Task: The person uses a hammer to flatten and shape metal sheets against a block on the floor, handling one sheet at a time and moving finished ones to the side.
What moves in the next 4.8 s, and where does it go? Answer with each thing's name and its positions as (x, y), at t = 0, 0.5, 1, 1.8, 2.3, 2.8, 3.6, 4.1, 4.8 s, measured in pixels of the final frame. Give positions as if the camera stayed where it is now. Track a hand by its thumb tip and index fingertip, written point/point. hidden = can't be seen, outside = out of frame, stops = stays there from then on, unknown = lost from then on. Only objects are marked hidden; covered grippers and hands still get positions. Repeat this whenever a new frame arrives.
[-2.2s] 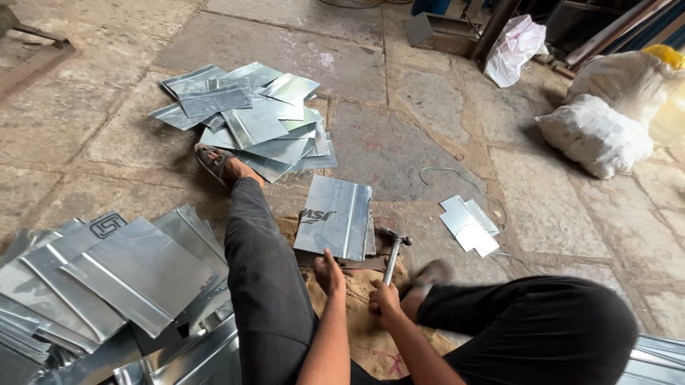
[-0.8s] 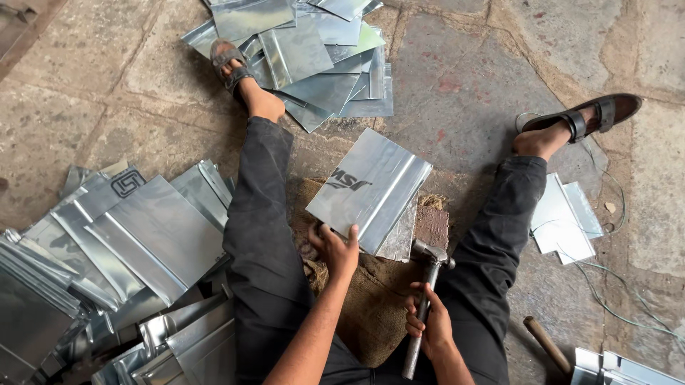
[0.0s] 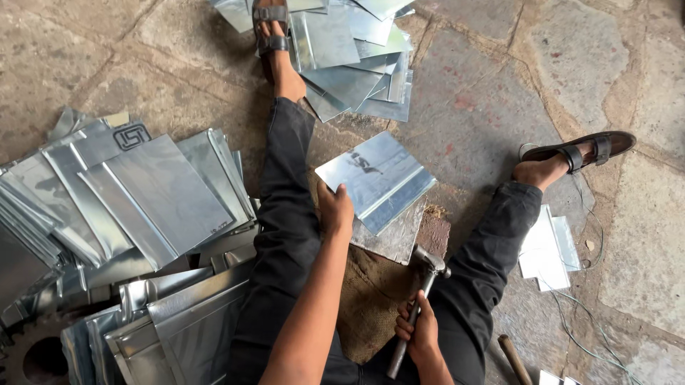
metal sheet with JSW logo: (376, 182) (380, 175) (389, 175) (391, 175) (391, 170) (394, 174) (396, 180) (392, 180) (385, 193)
ball-peen hammer: (417, 307) (422, 304) (492, 268) (549, 326) (461, 244) (421, 265) (434, 251) (459, 272) (465, 282)
left hand: (342, 188)/(330, 184) (343, 167)/(323, 173) (351, 167)/(330, 168) (353, 165)/(334, 167) (354, 164)/(335, 165) (354, 166)/(337, 167) (353, 166)/(334, 165) (352, 171)/(338, 172) (344, 183)/(330, 186)
right hand: (423, 295)/(412, 303) (425, 291)/(416, 301) (474, 295)/(467, 291) (486, 293)/(485, 290) (454, 284)/(451, 290) (416, 276)/(418, 284) (433, 284)/(431, 293) (445, 289)/(447, 296) (464, 306)/(466, 311)

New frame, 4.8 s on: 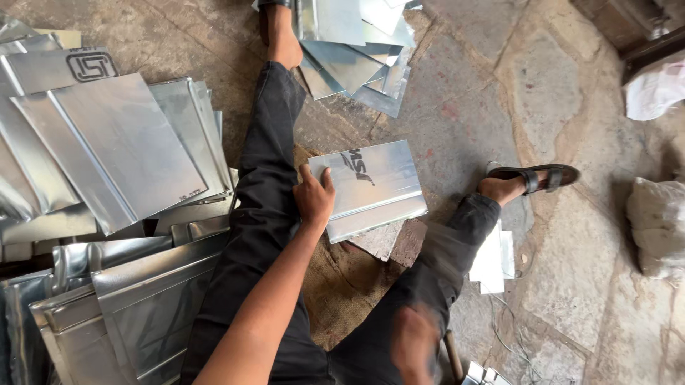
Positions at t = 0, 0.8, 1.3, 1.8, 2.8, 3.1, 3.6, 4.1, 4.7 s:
metal sheet with JSW logo: (367, 189) (359, 199) (358, 202) (351, 207) (344, 201) (343, 204) (338, 200) stops
ball-peen hammer: (430, 289) (395, 286) outside (500, 326) outside (428, 291) (487, 324) (595, 353) (583, 311)
left hand: (327, 171)/(311, 170) (321, 178)/(305, 177) (326, 188)/(300, 181) (311, 183)/(294, 176) (310, 177)/(289, 169) (307, 176)/(285, 166) (295, 179)/(280, 166) (293, 174)/(283, 164) (289, 173)/(279, 162)
right hand: (427, 311)/(426, 315) (402, 308)/(391, 318) (476, 355)/(462, 354) (476, 350)/(456, 352) (468, 332)/(457, 340) (430, 315)/(413, 326) (451, 324)/(438, 321) (530, 359)/(500, 338) (528, 336)/(496, 326)

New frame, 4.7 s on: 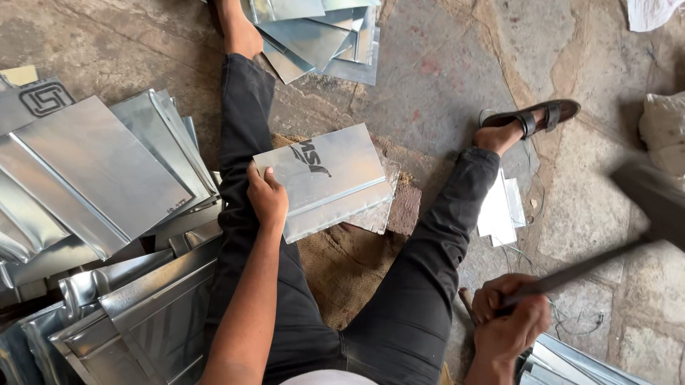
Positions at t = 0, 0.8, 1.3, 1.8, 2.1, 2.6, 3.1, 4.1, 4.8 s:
metal sheet with JSW logo: (323, 181) (322, 167) (336, 193) (349, 200) (350, 224) (343, 214) stops
ball-peen hammer: (589, 264) (403, 262) (406, 268) (427, 270) (435, 267) (440, 268) (520, 245) (494, 212) (429, 221)
left hand: (268, 167)/(256, 157) (287, 166)/(249, 160) (302, 224)/(254, 208) (371, 197)/(366, 167) (365, 218)/(356, 188) (371, 186)/(371, 159) (370, 182)/(370, 156) (368, 183)/(368, 155) (366, 181)/(365, 152)
right hand: (532, 299)/(500, 290) (400, 271)/(392, 274) (407, 263)/(398, 273) (428, 266)/(421, 260) (435, 264)/(446, 250) (433, 266)/(440, 251) (509, 247)/(508, 257) (471, 239)/(466, 227) (424, 235)/(436, 223)

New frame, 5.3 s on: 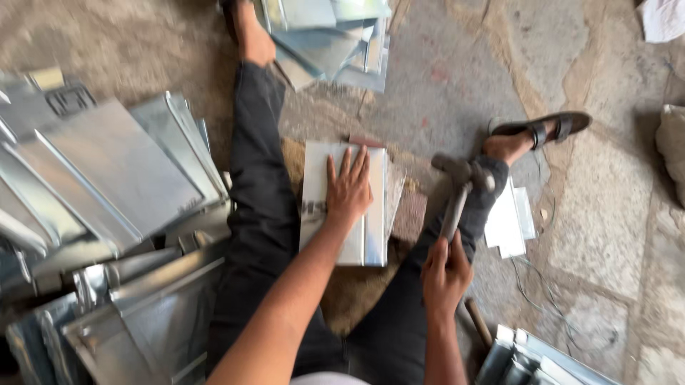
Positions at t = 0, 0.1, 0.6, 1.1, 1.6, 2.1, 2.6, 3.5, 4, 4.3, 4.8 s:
metal sheet with JSW logo: (344, 203) (345, 209) (345, 214) (353, 191) (354, 188) (351, 187) (354, 185) (350, 176) (345, 174) (349, 176) (345, 170)
ball-peen hammer: (451, 222) (432, 232) (406, 223) (475, 228) (447, 216) (416, 228) (429, 228) (431, 244) (488, 237) (429, 245) (460, 240)
left hand: (365, 183)/(366, 155) (370, 184)/(366, 155) (370, 213)/(363, 182) (376, 197)/(376, 164) (376, 195)/(375, 164) (376, 193)/(374, 162) (375, 189)/(373, 158) (373, 174)/(370, 146) (366, 179)/(367, 151) (370, 182)/(366, 148) (364, 176)/(365, 149)
right hand: (439, 250)/(447, 236) (429, 246)/(440, 231) (403, 231)/(409, 225) (458, 259)/(456, 242) (444, 235)/(439, 222) (415, 237)/(410, 239) (425, 241)/(416, 241) (431, 262)/(433, 246) (474, 266)/(465, 245) (430, 249)/(428, 236) (454, 249)/(444, 260)

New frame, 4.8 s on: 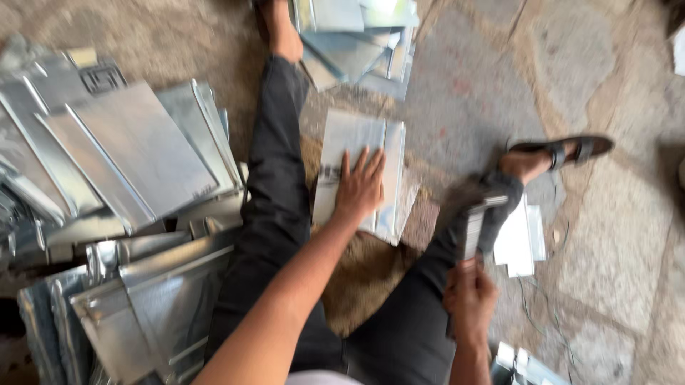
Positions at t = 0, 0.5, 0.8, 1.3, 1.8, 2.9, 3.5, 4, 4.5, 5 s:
metal sheet with JSW logo: (360, 172) (363, 171) (358, 169) (358, 167) (357, 173) (359, 239) (367, 221) (359, 209) (352, 220) (350, 219)
ball-peen hammer: (469, 251) (442, 265) (451, 257) (416, 265) (419, 277) (427, 302) (426, 299) (419, 300) (427, 285) (520, 265)
left hand: (377, 180)/(381, 154) (383, 177)/(384, 152) (380, 175)/(380, 151) (381, 173)/(380, 148) (381, 179)/(382, 155) (343, 286)/(368, 270) (388, 177)/(405, 155) (388, 189)/(392, 166) (394, 195)/(392, 167) (393, 194)/(395, 169)
right hand: (462, 259)/(451, 270) (441, 273)/(430, 270) (442, 267)/(437, 255) (415, 272)/(417, 265) (421, 287)/(419, 281) (435, 300)/(416, 295) (433, 296)/(414, 291) (428, 284)/(414, 296) (439, 273)/(417, 274) (506, 278)/(490, 264)

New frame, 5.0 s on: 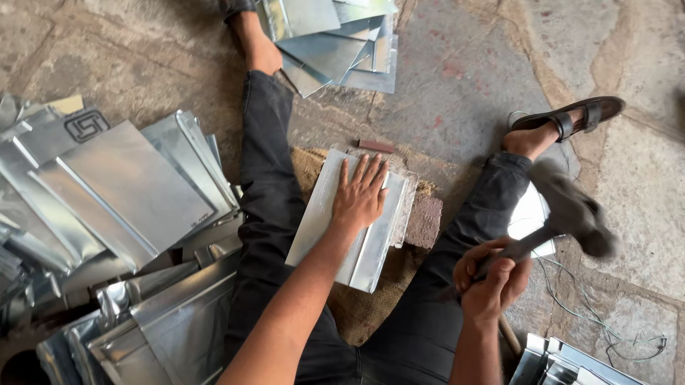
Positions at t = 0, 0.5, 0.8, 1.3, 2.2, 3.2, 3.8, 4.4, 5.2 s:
metal sheet with JSW logo: (347, 219) (347, 221) (346, 218) (346, 216) (347, 215) (345, 215) (345, 213) (353, 188) (352, 182)
ball-peen hammer: (519, 248) (472, 241) (437, 226) (441, 231) (434, 244) (427, 247) (418, 266) (431, 270) (462, 225)
left hand: (386, 188)/(385, 162) (383, 187)/(383, 162) (384, 182)/(382, 156) (379, 181)/(379, 155) (375, 186)/(376, 159) (373, 182)/(373, 153) (368, 240)/(366, 212) (377, 198)/(376, 171) (372, 196)/(372, 167)
right hand: (505, 264)/(488, 251) (472, 253)/(456, 246) (436, 225)/(427, 225) (440, 241)/(432, 233) (439, 255)/(425, 261) (425, 257)/(417, 252) (421, 257)/(411, 262) (430, 261)/(420, 261) (465, 232)/(442, 240)

